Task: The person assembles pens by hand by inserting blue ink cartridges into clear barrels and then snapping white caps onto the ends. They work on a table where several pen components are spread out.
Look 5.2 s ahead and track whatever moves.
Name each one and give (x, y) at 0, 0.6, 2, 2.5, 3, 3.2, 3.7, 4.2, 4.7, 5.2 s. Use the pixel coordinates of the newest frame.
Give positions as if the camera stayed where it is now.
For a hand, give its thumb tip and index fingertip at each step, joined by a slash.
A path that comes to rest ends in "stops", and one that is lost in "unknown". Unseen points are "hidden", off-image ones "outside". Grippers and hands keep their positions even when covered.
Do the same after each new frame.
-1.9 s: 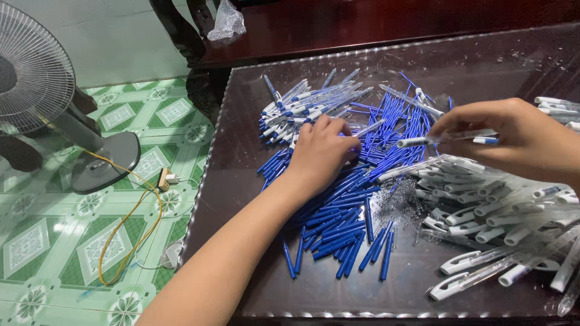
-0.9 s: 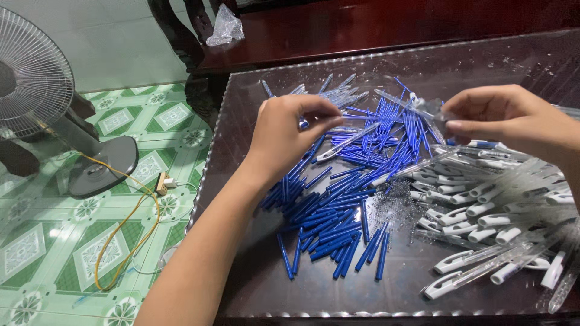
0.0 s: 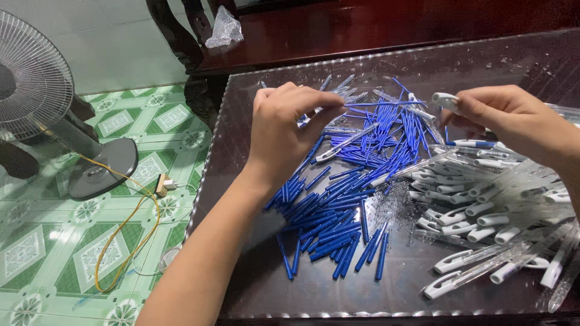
clear pen barrel with white clip: (453, 103) (449, 109) (440, 114) (400, 157) hidden hidden hidden hidden (397, 158) (393, 153)
dark blue pen tube: hidden hidden hidden hidden hidden hidden (350, 155) (369, 147) hidden hidden
left hand: (342, 110)/(343, 106) (346, 111)/(345, 113) (353, 119)/(350, 116) (379, 163)/(360, 143) (315, 177)/(311, 167) (329, 177)/(324, 167) (338, 163)/(339, 156) (358, 157)/(359, 154) (364, 168)/(361, 168) (373, 144)/(369, 165)
right hand: (457, 98)/(437, 126) (454, 107)/(435, 127) (444, 113)/(428, 133) (388, 164)/(370, 155) (394, 159)/(376, 151) (393, 159)/(375, 153) (394, 161)/(376, 154) (396, 158)/(376, 142) (392, 165)/(380, 137) (391, 162)/(377, 135)

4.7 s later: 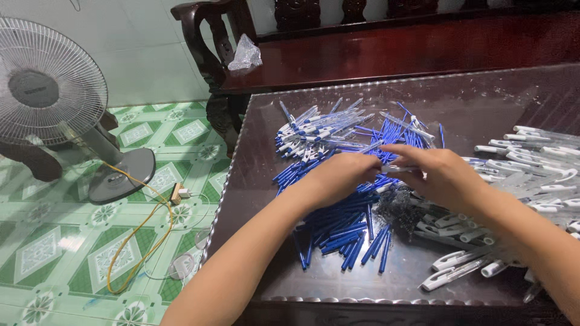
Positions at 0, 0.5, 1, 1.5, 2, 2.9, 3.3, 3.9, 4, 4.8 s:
clear pen barrel with white clip: (399, 169) (395, 164) (310, 129) hidden hidden hidden hidden hidden hidden hidden
clear pen barrel with white clip: hidden hidden hidden hidden (467, 152) (428, 155) (427, 153) (418, 156) (416, 154) (426, 149)
left hand: (369, 177)/(366, 178) (377, 156)/(373, 175) (310, 140)/(299, 136) (374, 183)/(373, 171) (395, 206)/(386, 191) (390, 159)/(386, 155) (385, 155)/(383, 152) (390, 158)/(387, 155) (387, 152)/(387, 147) (341, 153)/(340, 157)
right hand: (394, 176)/(383, 150) (393, 173)/(381, 148) (452, 180)/(459, 178) (450, 180)/(455, 174) (450, 138)/(443, 137) (418, 160)/(404, 153) (420, 160)/(406, 151) (410, 159)/(396, 154) (410, 153)/(398, 149) (415, 154)/(410, 153)

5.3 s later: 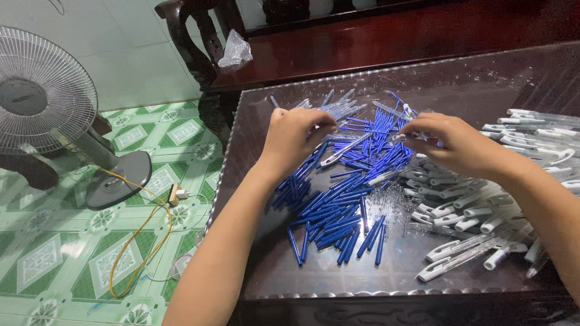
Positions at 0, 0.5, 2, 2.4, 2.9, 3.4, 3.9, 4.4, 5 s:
clear pen barrel with white clip: (419, 138) (420, 135) hidden (389, 151) (393, 150) (391, 150) (395, 152) (391, 154) (292, 125)
left hand: (335, 127)/(334, 130) (332, 127)/(333, 129) (352, 154)/(345, 151) (367, 154)/(362, 151) (372, 156)/(362, 153) (380, 141)/(375, 172) (380, 155)/(368, 159) (374, 152)/(365, 152) (292, 127)/(284, 126)
right hand: (406, 146)/(398, 140) (408, 142)/(406, 140) (400, 153)/(378, 147) (399, 158)/(373, 143) (400, 154)/(386, 138) (407, 167)/(390, 153) (398, 161)/(391, 134) (403, 154)/(378, 128) (458, 158)/(461, 153)

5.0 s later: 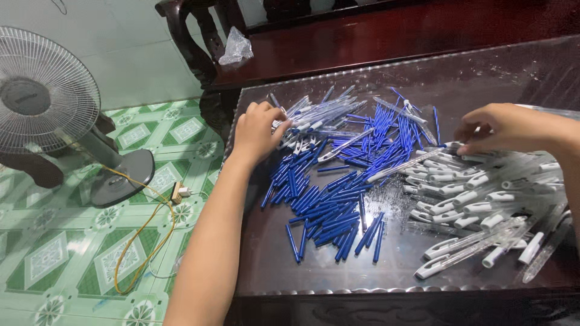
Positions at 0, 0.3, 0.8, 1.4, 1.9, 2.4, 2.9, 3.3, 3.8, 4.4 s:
clear and white pen with blue end: (459, 147) (459, 147) (463, 145) (457, 125) (425, 131) (423, 144) (418, 137) (450, 109) (467, 118) (342, 93)
left hand: (292, 123)/(284, 123) (327, 140)/(322, 129) (358, 177)/(363, 171) (388, 182)/(389, 170) (394, 188)/(387, 178) (392, 167)/(387, 160) (392, 169)/(392, 162) (398, 175)/(401, 171) (403, 175)/(395, 172) (404, 187)/(400, 181)
right hand: (459, 153)/(462, 149) (457, 152)/(453, 143) (446, 149)/(458, 154) (441, 118)/(432, 108) (417, 138)/(404, 133) (409, 155)/(392, 145) (409, 142)/(389, 136) (448, 99)/(441, 96) (466, 125)/(471, 121) (356, 99)/(345, 90)

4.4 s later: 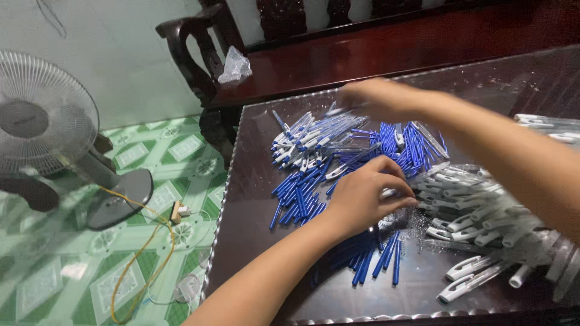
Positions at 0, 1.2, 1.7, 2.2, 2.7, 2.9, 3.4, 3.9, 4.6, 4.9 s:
clear pen barrel with white clip: (430, 140) (427, 128) (460, 104) (435, 136) (419, 145) (416, 162) (438, 186) (422, 177) (427, 180) (432, 189)
left hand: (412, 202)/(408, 196) (397, 182)/(401, 182) (399, 178)/(374, 193) (393, 163)/(383, 176) (403, 170)/(393, 184) (403, 174)/(380, 194) (387, 160)/(380, 170) (382, 158)/(377, 163) (381, 157)/(374, 165) (391, 166)/(388, 170)
right hand: (357, 115)/(345, 107) (424, 131)/(443, 133) (449, 118)/(468, 116) (425, 154)/(429, 155) (402, 168)/(392, 166) (399, 180)/(395, 182) (411, 164)/(412, 185) (408, 160)/(399, 176) (409, 163)/(400, 176) (399, 172)/(398, 181)

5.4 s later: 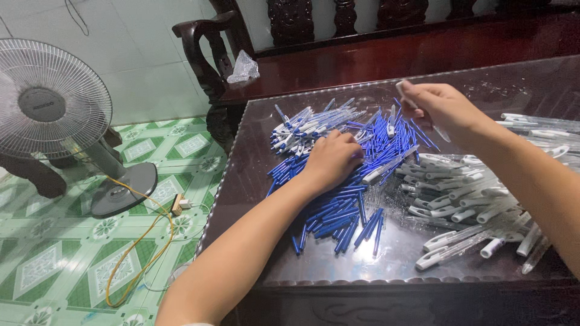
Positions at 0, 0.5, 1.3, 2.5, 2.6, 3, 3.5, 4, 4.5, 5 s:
clear pen barrel with white clip: (422, 110) (412, 123) (412, 129) (387, 133) (388, 134) (385, 137) (389, 131) (389, 120) (393, 119) (390, 125)
dark blue pen tube: hidden hidden hidden hidden hidden hidden (348, 124) (355, 123) (357, 124) (364, 124)
left hand: (363, 161)/(359, 158) (362, 165)/(347, 161) (337, 121)/(330, 123) (327, 172)/(316, 167) (329, 169)/(318, 168) (328, 158)/(325, 157) (334, 143)/(333, 136) (345, 130)/(343, 126) (349, 128)/(344, 128) (354, 139)/(353, 137)
right hand: (402, 85)/(413, 114) (397, 127)/(403, 139) (406, 139)/(399, 137) (380, 138)/(366, 140) (381, 137)/(363, 143) (381, 140)/(363, 146) (383, 130)/(365, 127) (380, 128)/(368, 111) (383, 131)/(379, 108) (375, 130)/(371, 116)

